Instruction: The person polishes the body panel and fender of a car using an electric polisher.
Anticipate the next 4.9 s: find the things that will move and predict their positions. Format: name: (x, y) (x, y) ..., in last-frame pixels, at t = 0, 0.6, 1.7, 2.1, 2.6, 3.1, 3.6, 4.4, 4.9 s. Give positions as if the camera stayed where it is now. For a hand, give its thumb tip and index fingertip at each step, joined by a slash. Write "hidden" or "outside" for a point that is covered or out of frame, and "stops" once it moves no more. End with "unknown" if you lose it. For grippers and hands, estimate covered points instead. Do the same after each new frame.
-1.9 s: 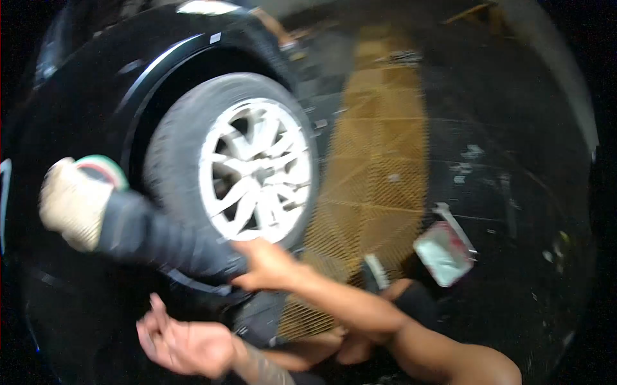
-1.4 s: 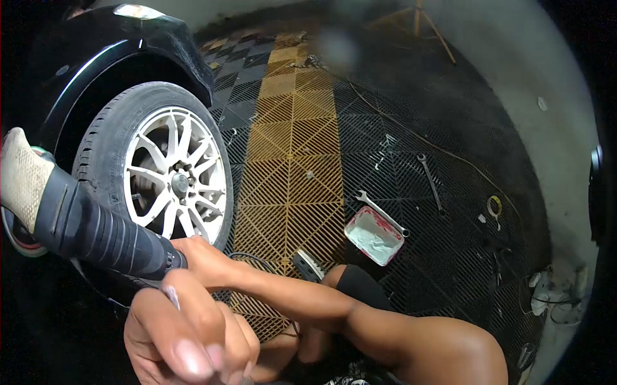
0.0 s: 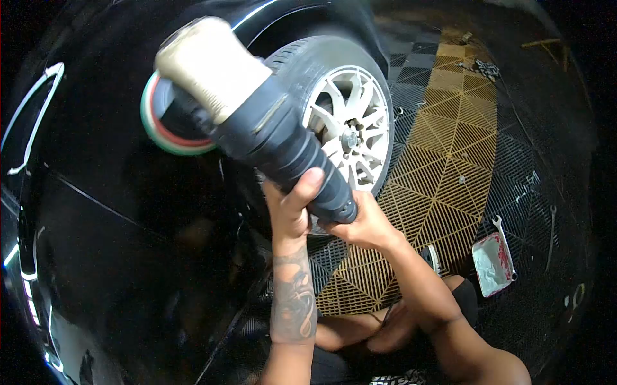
black electric polisher with green pad: (265, 135) (293, 119) (309, 149) (300, 138) (275, 78) (269, 91) (270, 101) (287, 54) (248, 77)
left hand: (315, 173)/(308, 143) (334, 159)/(325, 141) (343, 188)/(326, 168) (330, 178)/(318, 154) (318, 102)/(321, 101) (311, 117)/(317, 116) (300, 125)/(305, 116) (321, 62)/(326, 72) (287, 90)/(290, 89)
right hand: (328, 225)/(326, 207) (333, 217)/(333, 198) (339, 226)/(337, 211) (332, 225)/(335, 213) (343, 199)/(356, 195) (350, 211)/(359, 205) (369, 166)/(354, 189) (343, 165)/(349, 164) (330, 186)/(338, 184)

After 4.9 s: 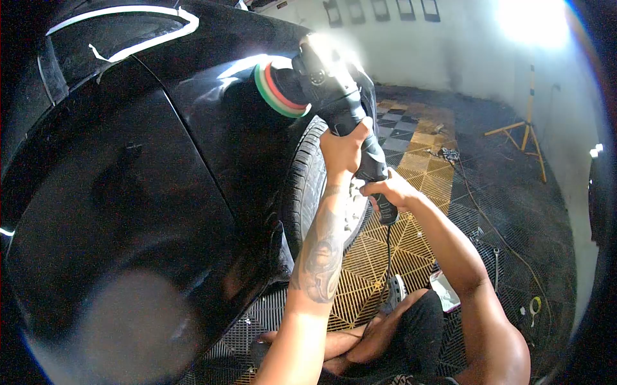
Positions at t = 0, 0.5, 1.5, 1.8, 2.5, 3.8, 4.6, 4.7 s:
black electric polisher with green pad: (339, 106) (355, 102) (348, 122) (357, 111) (355, 129) (336, 153) (360, 113) (359, 115)
left hand: (368, 122)/(360, 123) (377, 117)/(370, 123) (375, 132)/(371, 134) (380, 123)/(376, 130) (382, 140)/(376, 142) (368, 167)/(358, 159) (385, 132)/(374, 134) (386, 134)/(376, 134)
right hand: (363, 190)/(366, 191) (371, 182)/(373, 183) (378, 201)/(381, 200) (382, 190)/(383, 192) (379, 205)/(380, 204) (367, 230)/(373, 228) (374, 192)/(375, 194) (374, 196)/(376, 198)

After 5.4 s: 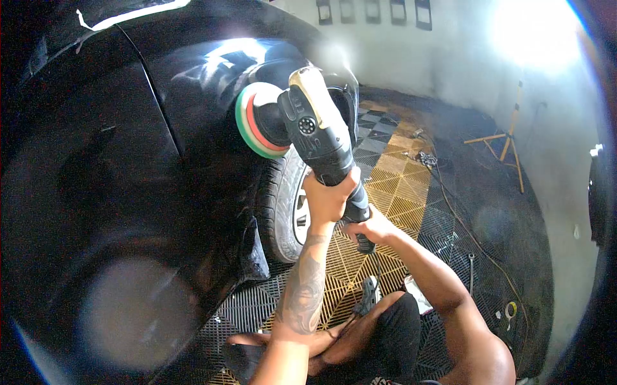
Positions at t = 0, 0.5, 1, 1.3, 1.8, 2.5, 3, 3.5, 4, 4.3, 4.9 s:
black electric polisher with green pad: (328, 151) (332, 146) (332, 147) (330, 159) (341, 142) (326, 180) (338, 136) (333, 133) (316, 151) (292, 172) (325, 152)
left hand: (357, 172)/(349, 167) (356, 166)/(349, 163) (356, 168)/(350, 167) (357, 174)/(350, 171) (361, 163)/(353, 164) (351, 200)/(343, 195) (358, 159)/(349, 159) (354, 154)/(345, 155) (342, 167)/(331, 158) (322, 190)/(311, 181) (349, 171)/(340, 164)
right hand: (345, 229)/(347, 225) (348, 223)/(351, 220) (347, 225)/(350, 224) (349, 228)/(353, 227) (350, 220)/(351, 216) (336, 249)/(336, 240) (339, 217)/(339, 212) (343, 213)/(343, 213) (333, 229)/(333, 222) (325, 247)/(326, 237) (337, 233)/(340, 231)

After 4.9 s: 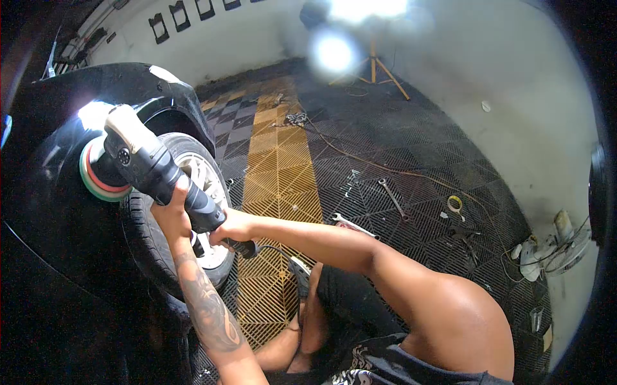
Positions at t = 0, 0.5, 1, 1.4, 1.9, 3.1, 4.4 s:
black electric polisher with green pad: (156, 175) (143, 203) (167, 167) (177, 159) (169, 187) (170, 206) (180, 228)
left hand: (183, 180)/(177, 177) (172, 208)/(161, 203) (193, 176)/(189, 176) (204, 169)/(200, 173) (193, 194)/(188, 194) (190, 226)/(180, 217) (199, 243)/(189, 235)
right hand: (212, 243)/(215, 240) (213, 261)/(209, 250) (220, 235)/(220, 231) (226, 230)/(227, 227) (226, 248)/(224, 240) (223, 270)/(214, 250) (228, 279)/(220, 262)

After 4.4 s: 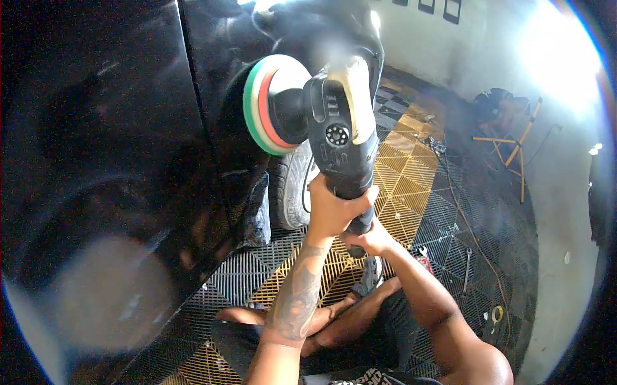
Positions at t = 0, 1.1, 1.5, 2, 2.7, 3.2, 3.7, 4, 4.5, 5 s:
black electric polisher with green pad: (347, 160) (391, 96) (384, 113) (378, 125) (385, 108) (386, 102) (405, 84) (406, 86) (375, 84) (309, 113)
left hand: (375, 190)/(364, 175) (418, 128)/(408, 121) (416, 139)/(405, 128) (412, 146)/(400, 136) (415, 136)/(403, 127) (414, 132)/(400, 122) (370, 46)/(355, 50) (378, 61)/(360, 65) (404, 102)/(392, 98) (385, 54)/(358, 28)
right hand: (343, 238)/(343, 217) (392, 194)/(393, 191) (389, 201)/(390, 190) (388, 210)/(386, 196) (387, 199)/(388, 191) (381, 197)/(381, 187) (393, 139)/(387, 145) (394, 140)/(388, 148) (368, 183)/(366, 172) (340, 197)/(318, 198)

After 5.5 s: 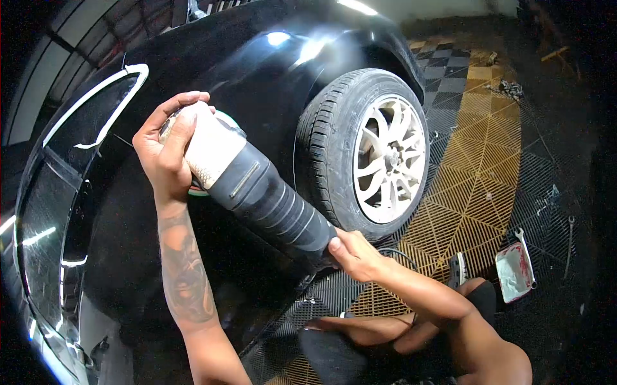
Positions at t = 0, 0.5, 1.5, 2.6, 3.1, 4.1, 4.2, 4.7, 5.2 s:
black electric polisher with green pad: (253, 189) (296, 130) (291, 163) (283, 132) (249, 156) (307, 101) (299, 108) (291, 123) (266, 150)
left hand: (189, 114)/(196, 93) (253, 44)/(261, 35) (237, 71)/(251, 64) (247, 51)/(256, 42) (195, 57)/(211, 49) (267, 11)/(275, 14) (260, 17)/(267, 19) (249, 33)/(261, 30) (213, 57)/(229, 49)
right hand: (327, 240)/(320, 233) (352, 229)/(344, 209) (344, 251)/(344, 236) (336, 246)/(330, 226) (317, 272)/(306, 215) (362, 207)/(347, 173) (357, 205)/(339, 183) (351, 205)/(330, 198) (333, 229)/(317, 209)

